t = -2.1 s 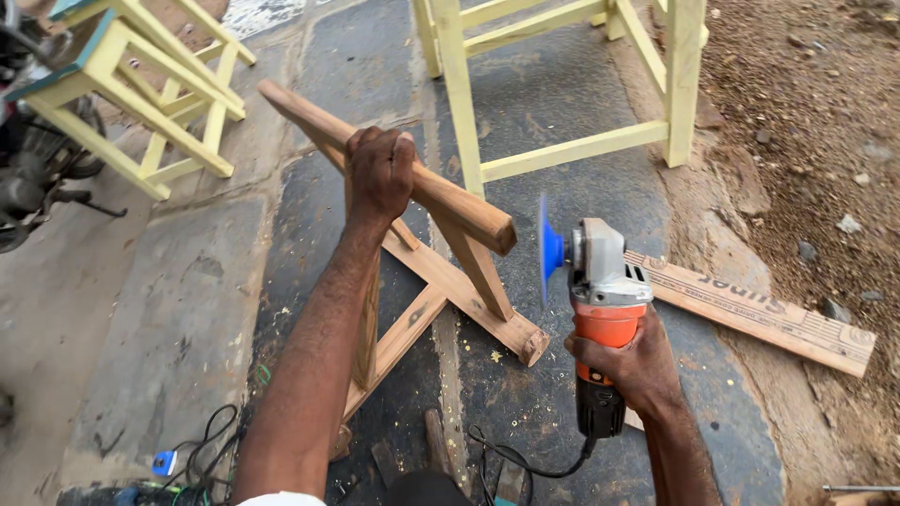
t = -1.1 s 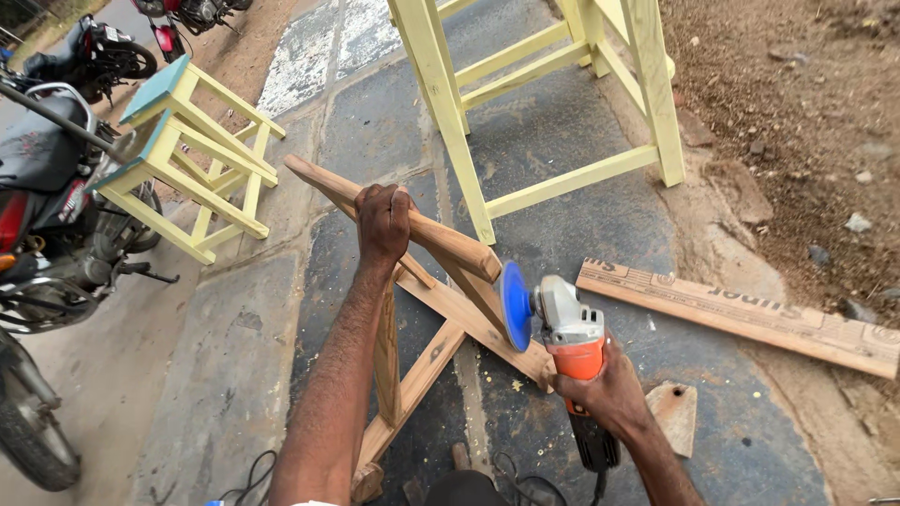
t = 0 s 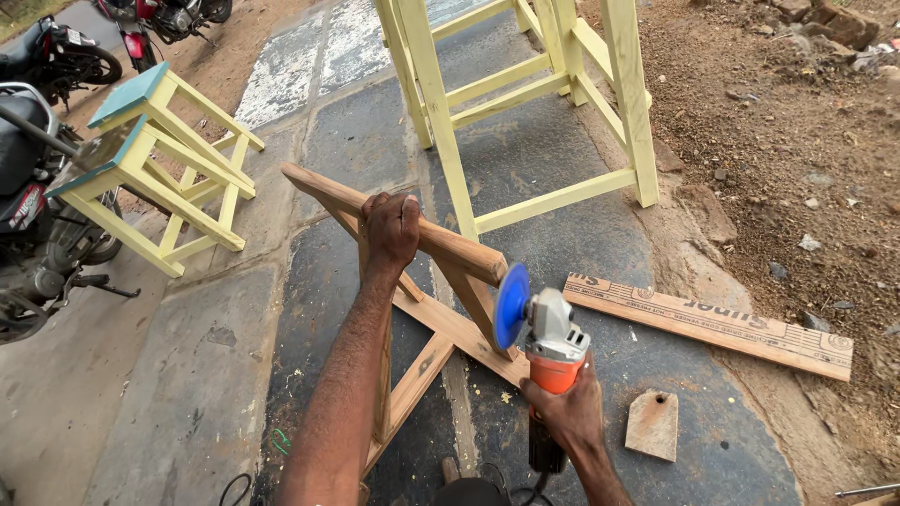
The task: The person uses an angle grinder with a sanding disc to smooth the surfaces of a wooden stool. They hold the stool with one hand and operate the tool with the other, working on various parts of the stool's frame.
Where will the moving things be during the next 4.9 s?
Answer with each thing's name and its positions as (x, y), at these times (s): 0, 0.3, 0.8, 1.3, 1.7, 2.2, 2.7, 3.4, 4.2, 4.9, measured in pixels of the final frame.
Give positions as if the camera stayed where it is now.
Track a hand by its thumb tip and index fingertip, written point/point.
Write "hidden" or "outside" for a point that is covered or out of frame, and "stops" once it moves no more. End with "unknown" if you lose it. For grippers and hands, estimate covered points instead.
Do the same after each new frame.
unpainted wooden frame: (419, 302) (423, 302) (429, 290) (430, 286) (429, 286) (422, 295) (415, 308) (412, 311) (415, 299) (422, 301)
orange angle grinder with blue sanding disc: (553, 361) (563, 355) (563, 360) (577, 360) (595, 338) (578, 331) (572, 335) (559, 366) (564, 341) (548, 347)
left hand: (411, 199)/(416, 218) (413, 199)/(417, 218) (424, 191)/(421, 211) (428, 187)/(430, 205) (427, 186)/(429, 202) (418, 196)/(419, 214) (409, 203)/(416, 226) (408, 201)/(416, 224) (418, 193)/(419, 213) (431, 185)/(436, 202)
right hand: (526, 382)/(559, 350) (534, 375)/(573, 343) (532, 377)/(569, 347) (546, 375)/(559, 357) (569, 369)/(583, 338) (557, 365)/(569, 340) (560, 374)/(570, 342) (537, 392)/(555, 362) (533, 364)/(562, 340) (509, 358)/(560, 342)

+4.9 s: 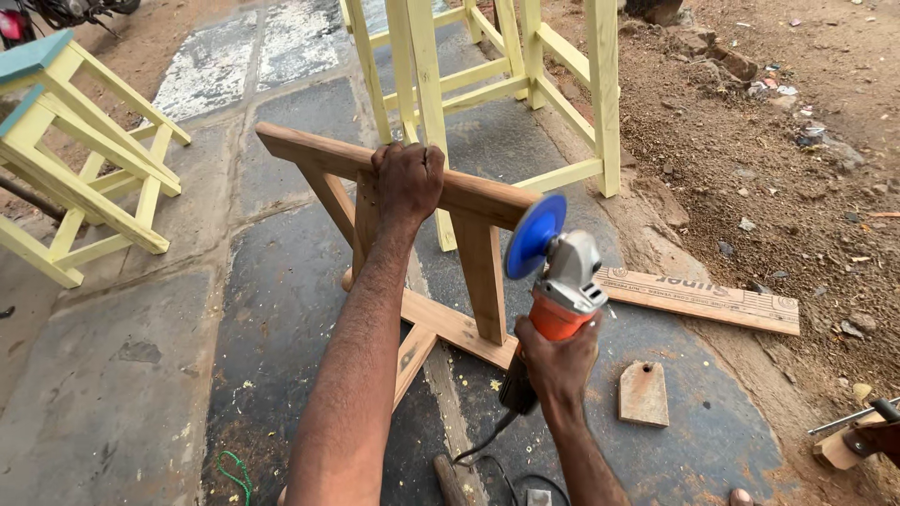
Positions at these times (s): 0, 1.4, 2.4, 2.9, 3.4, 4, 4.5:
unpainted wooden frame: (419, 274) (415, 278) (409, 285) (402, 288) stops
orange angle grinder with blue sanding disc: (561, 306) (551, 336) (542, 330) (542, 319) (535, 326) (537, 337) (526, 331)
left hand: (433, 147)/(433, 169) (428, 148)/(427, 172) (423, 153)/(423, 174) (415, 158)/(414, 179) (409, 163)/(409, 185) stops
right hand: (523, 320)/(571, 302) (518, 346)/(566, 329) (511, 345)/(553, 320) (512, 339)/(554, 314) (507, 338)/(548, 320) (506, 348)/(549, 334) (501, 340)/(541, 329)

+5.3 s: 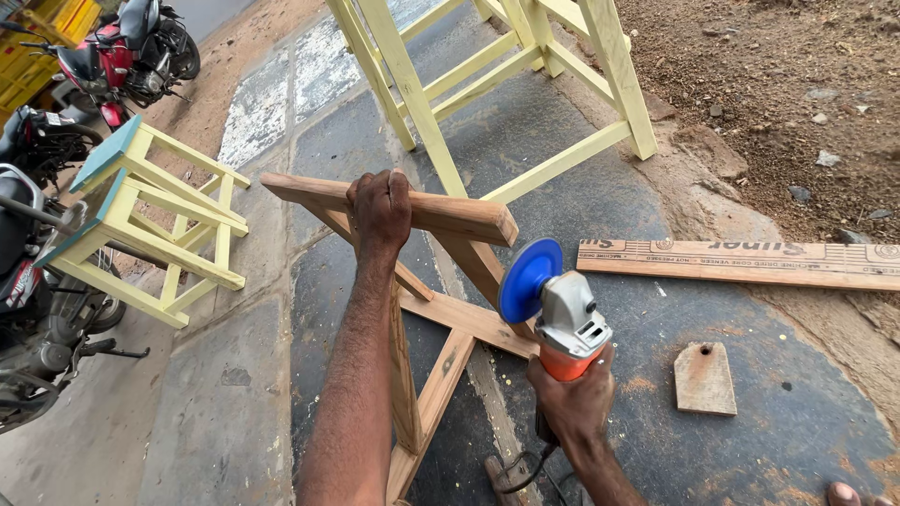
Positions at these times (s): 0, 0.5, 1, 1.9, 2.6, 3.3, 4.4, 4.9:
unpainted wooden frame: (411, 295) (412, 296) (415, 294) (434, 263) (415, 276) (412, 274) (417, 271) (424, 272)
orange angle grinder with blue sanding disc: (568, 344) (563, 340) (566, 328) (604, 277) (623, 274) (629, 287) (608, 291) (604, 289)
left hand: (397, 174)/(406, 197) (394, 173)/(406, 194) (393, 174)/(406, 196) (414, 140)/(418, 164) (412, 120)/(423, 144) (411, 117)/(422, 141) (420, 125)/(429, 150) (420, 129)/(431, 152)
right hand: (537, 359)/(584, 336) (534, 355)/(575, 321) (538, 348)/(571, 312) (576, 309)/(585, 283) (599, 299)/(605, 273) (603, 312)/(612, 286) (580, 309)/(595, 287) (575, 316)/(593, 292)

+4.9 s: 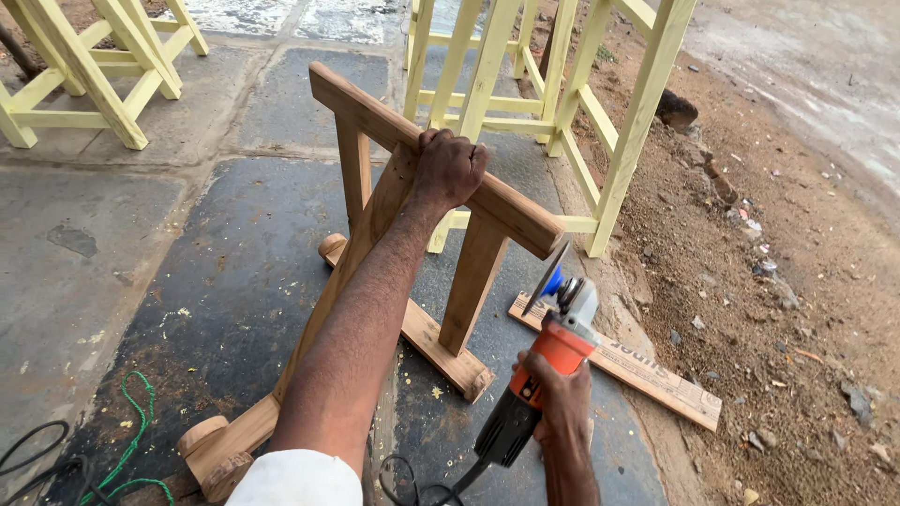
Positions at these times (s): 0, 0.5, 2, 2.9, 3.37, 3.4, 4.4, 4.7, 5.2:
orange angle grinder with blue sanding disc: (555, 350) (551, 354) (569, 344) (562, 336) (547, 343) (545, 340) (533, 351) (523, 358) (560, 327)
left hand: (486, 145)/(474, 167) (471, 155)/(461, 172) (455, 168)/(441, 185) (448, 171)/(440, 182) (454, 166)/(439, 181) (454, 166)/(439, 181) (443, 171)/(429, 186) (444, 170)/(430, 185) (456, 164)/(446, 178)
right hand: (526, 360)/(541, 348) (517, 364)/(534, 345) (550, 364)/(552, 347) (547, 361)/(549, 338) (523, 361)/(530, 352) (520, 360)/(526, 352) (515, 370)/(524, 352) (506, 373)/(526, 350) (546, 354)/(548, 334)

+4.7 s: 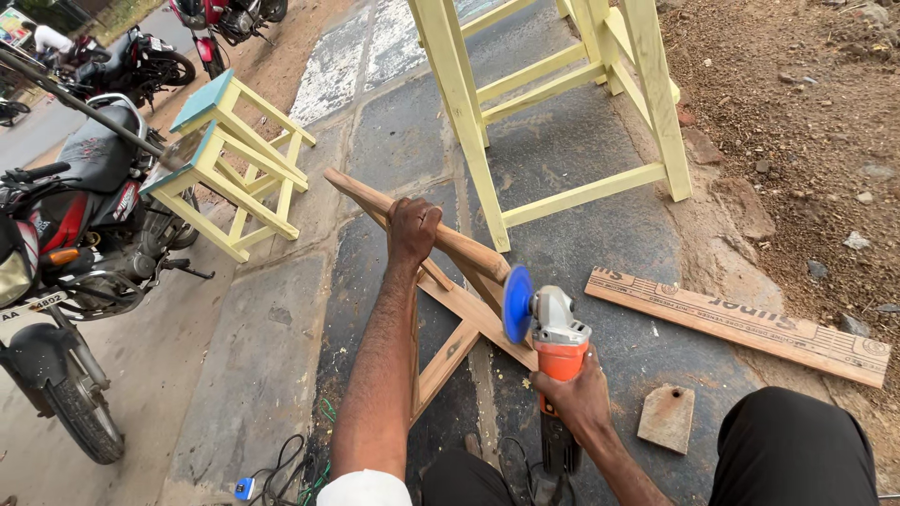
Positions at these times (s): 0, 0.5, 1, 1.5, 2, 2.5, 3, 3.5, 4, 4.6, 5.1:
unpainted wooden frame: (436, 288) (442, 284) (425, 284) (422, 282) (406, 290) (449, 290) (449, 290) (432, 290) stops
orange angle grinder with blue sanding disc: (558, 354) (587, 319) (609, 301) (609, 302) (672, 317) (737, 325) (662, 341) (593, 337) (581, 357) (578, 354) (570, 339)
left hand: (438, 206)/(436, 220) (442, 199)/(444, 211) (452, 179)/(453, 194) (453, 172)/(453, 189) (487, 210)/(481, 206) (514, 259)/(493, 241) (457, 210)/(455, 213) (468, 199)/(474, 210) (478, 197)/(484, 207) (478, 196)/(488, 200) (477, 198)/(483, 205)
right hand: (537, 374)/(566, 344) (570, 351)/(581, 326) (593, 329)/(599, 300) (586, 329)/(600, 304) (652, 330)/(652, 323) (715, 333)/(710, 323) (635, 354)/(646, 328) (555, 347)/(612, 327) (549, 356)/(598, 345) (548, 355)/(595, 345) (538, 341)/(585, 332)

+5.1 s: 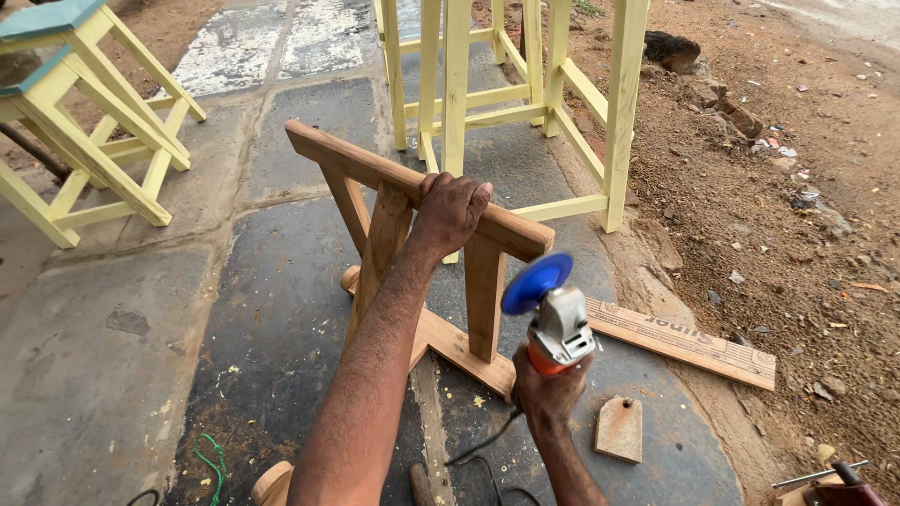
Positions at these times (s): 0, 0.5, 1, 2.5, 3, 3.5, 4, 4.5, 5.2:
unpainted wooden frame: (415, 281) (418, 281) (419, 286) (417, 289) (397, 264) (413, 297) (371, 304) (363, 318) (382, 346)
orange angle grinder with blue sanding disc: (555, 344) (554, 334) (560, 345) (548, 370) (689, 302) (684, 318) (680, 321) (687, 297) (598, 331)
left hand: (490, 187)/(482, 200) (485, 191)/(479, 200) (482, 194)/(476, 201) (477, 198)/(470, 207) (419, 186)/(414, 201) (425, 187)/(406, 187) (317, 314)/(320, 313) (364, 261)/(311, 274) (403, 258)/(370, 290)
right hand: (522, 347)/(570, 337) (524, 341)/(567, 329) (524, 360)/(567, 341) (523, 379)/(560, 359) (672, 272)/(681, 253) (677, 273)/(673, 266) (675, 283)/(666, 285) (673, 297)/(672, 291) (574, 347)/(580, 319)

